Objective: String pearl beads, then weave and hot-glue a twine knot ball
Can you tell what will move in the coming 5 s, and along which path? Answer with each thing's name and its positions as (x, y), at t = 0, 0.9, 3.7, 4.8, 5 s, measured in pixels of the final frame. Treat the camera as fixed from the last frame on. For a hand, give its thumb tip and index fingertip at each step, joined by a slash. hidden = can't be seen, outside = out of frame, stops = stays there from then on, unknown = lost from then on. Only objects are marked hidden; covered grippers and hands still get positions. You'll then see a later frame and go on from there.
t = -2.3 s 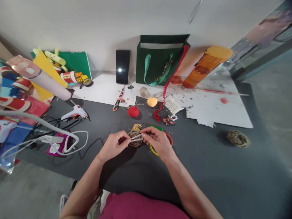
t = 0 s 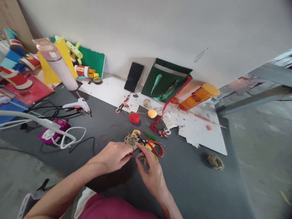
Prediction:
left hand: (129, 154)/(130, 158) (128, 159)/(128, 164) (127, 116)/(124, 115) (124, 115)/(123, 118) (124, 118)/(124, 119)
right hand: (139, 159)/(136, 146) (134, 159)/(132, 170) (166, 213)/(159, 214) (138, 121)/(134, 119) (148, 120)/(145, 118)

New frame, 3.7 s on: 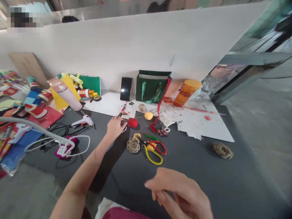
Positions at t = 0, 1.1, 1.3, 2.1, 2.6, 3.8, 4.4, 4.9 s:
braided twine knot: (134, 145) (134, 145) (134, 145) (135, 147) (135, 149) (133, 137) (145, 145) (144, 146)
red and yellow scissors: (153, 150) (153, 150) (153, 150) (152, 148) (171, 155) (176, 146) stops
green-handled hook tool: (151, 137) (151, 137) (151, 137) (151, 137) (151, 137) (151, 137) (152, 138) (150, 144)
yellow woven leaf: (137, 136) (137, 136) (137, 136) (137, 136) (137, 136) (144, 139) (152, 137) (152, 137)
left hand: (125, 123)/(124, 123) (123, 123)/(123, 125) (124, 125)/(124, 126) (134, 147)/(130, 145) (134, 150)/(136, 147) (135, 135)/(134, 136) (147, 143)/(147, 146) (147, 144)/(147, 146)
right hand: (158, 192)/(150, 191) (133, 124)/(131, 123) (142, 122)/(140, 121) (162, 154)/(156, 152) (181, 164)/(177, 162) (148, 139)/(146, 142) (155, 139)/(154, 139) (155, 148)/(154, 148)

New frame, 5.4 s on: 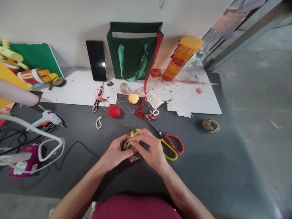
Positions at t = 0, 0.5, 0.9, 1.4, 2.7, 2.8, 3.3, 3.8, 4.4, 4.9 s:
braided twine knot: (131, 149) (131, 143) (133, 141) (126, 139) (132, 138) (132, 138) (133, 139) (132, 144) (127, 141) (121, 136)
left hand: (140, 149)/(136, 146) (135, 142)/(135, 140) (122, 131)/(134, 131) (130, 143)/(124, 125) (130, 140)/(132, 132) (130, 140)/(133, 132) (129, 141)/(134, 135) (119, 132)/(124, 133) (128, 141)/(129, 138) (121, 133)/(121, 132)
right hand: (132, 141)/(128, 140) (135, 137)/(132, 130) (138, 139)/(137, 135) (133, 141)/(132, 135) (135, 142)/(130, 132) (135, 141)/(130, 133) (137, 142)/(131, 131) (135, 146)/(126, 137) (132, 142)/(127, 133) (132, 143)/(131, 141)

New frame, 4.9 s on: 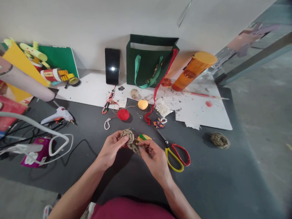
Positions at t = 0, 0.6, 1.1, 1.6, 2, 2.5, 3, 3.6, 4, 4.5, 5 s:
braided twine knot: (130, 139) (134, 146) (131, 145) (134, 146) (134, 147) (134, 146) (134, 149) (132, 146) (135, 144) (133, 146) (130, 144)
left hand: (131, 136)/(130, 136) (134, 147)/(133, 142) (134, 143)/(131, 141) (135, 147)/(133, 143) (137, 151)/(137, 145) (136, 146)/(138, 141) (136, 147)/(136, 134) (133, 144)/(136, 133) (136, 145)/(139, 136) (132, 145)/(134, 131) (132, 145)/(134, 133)
right hand: (140, 147)/(138, 146) (143, 147)/(140, 140) (136, 150)/(135, 141) (144, 143)/(142, 138) (137, 148)/(137, 142) (139, 151)/(136, 141) (141, 146)/(135, 145) (140, 146)/(134, 148) (141, 145)/(138, 148) (139, 145)/(133, 143) (138, 144)/(133, 145)

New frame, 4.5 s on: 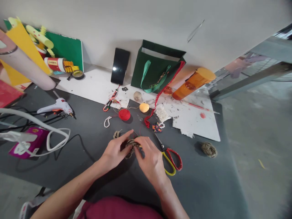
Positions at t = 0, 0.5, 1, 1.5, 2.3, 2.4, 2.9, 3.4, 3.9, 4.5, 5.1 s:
braided twine knot: (132, 145) (129, 144) (134, 141) (134, 141) (135, 138) (134, 139) (134, 141) (134, 145) (130, 148) (133, 142) (132, 144)
left hand: (131, 145)/(134, 131) (131, 145)/(134, 133) (129, 139)/(134, 132) (127, 145)/(133, 131) (133, 142)/(135, 132) (132, 140)/(133, 130) (124, 135)/(130, 128) (132, 138)/(141, 138) (131, 138)/(140, 139) (132, 139)/(138, 134) (131, 144)/(137, 133)
right hand: (139, 145)/(133, 142) (138, 145)/(132, 144) (140, 143)/(135, 137) (141, 142)/(139, 141) (139, 141)/(137, 136) (137, 141)/(135, 135) (139, 140)/(138, 139) (136, 143)/(131, 138) (136, 145)/(130, 145) (135, 140)/(134, 146) (137, 139)/(136, 141)

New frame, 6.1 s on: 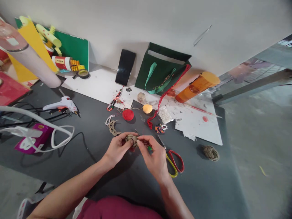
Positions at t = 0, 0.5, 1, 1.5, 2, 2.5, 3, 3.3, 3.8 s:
left hand: (137, 140)/(137, 136) (136, 137)/(135, 134) (132, 135)/(131, 132) (131, 144)/(135, 140) (137, 145)/(136, 136) (139, 144)/(137, 134) (137, 145)/(139, 137) (135, 144)/(138, 137) (134, 149)/(139, 137)
right hand: (140, 141)/(138, 141) (138, 144)/(136, 145) (137, 149)/(134, 152) (137, 148)/(139, 145) (137, 145)/(137, 146) (139, 141)/(140, 144) (136, 151)/(138, 143) (140, 151)/(137, 146) (139, 151)/(133, 143)

